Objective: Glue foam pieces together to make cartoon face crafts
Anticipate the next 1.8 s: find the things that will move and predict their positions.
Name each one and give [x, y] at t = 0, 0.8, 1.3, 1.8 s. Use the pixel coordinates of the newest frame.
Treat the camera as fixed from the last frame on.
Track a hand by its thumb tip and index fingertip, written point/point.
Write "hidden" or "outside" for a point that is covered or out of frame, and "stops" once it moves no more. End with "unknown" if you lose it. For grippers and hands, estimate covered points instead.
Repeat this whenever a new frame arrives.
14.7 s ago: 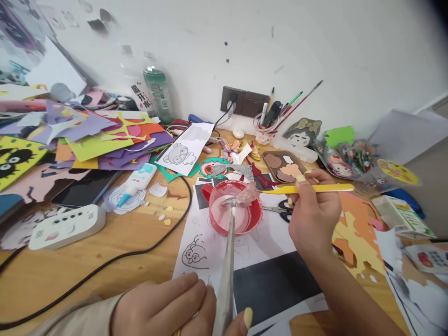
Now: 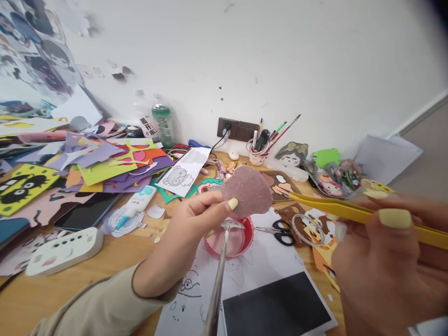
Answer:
round pinkish-brown foam piece: [248, 191] [251, 196] [254, 200] [260, 198]
left hand: [237, 200]/[225, 222] [239, 207]/[236, 223] [242, 206]/[233, 227] [236, 202]/[216, 227]
right hand: [370, 211]/[371, 197] [366, 196]/[366, 194] [343, 196]/[353, 186] [356, 193]/[358, 185]

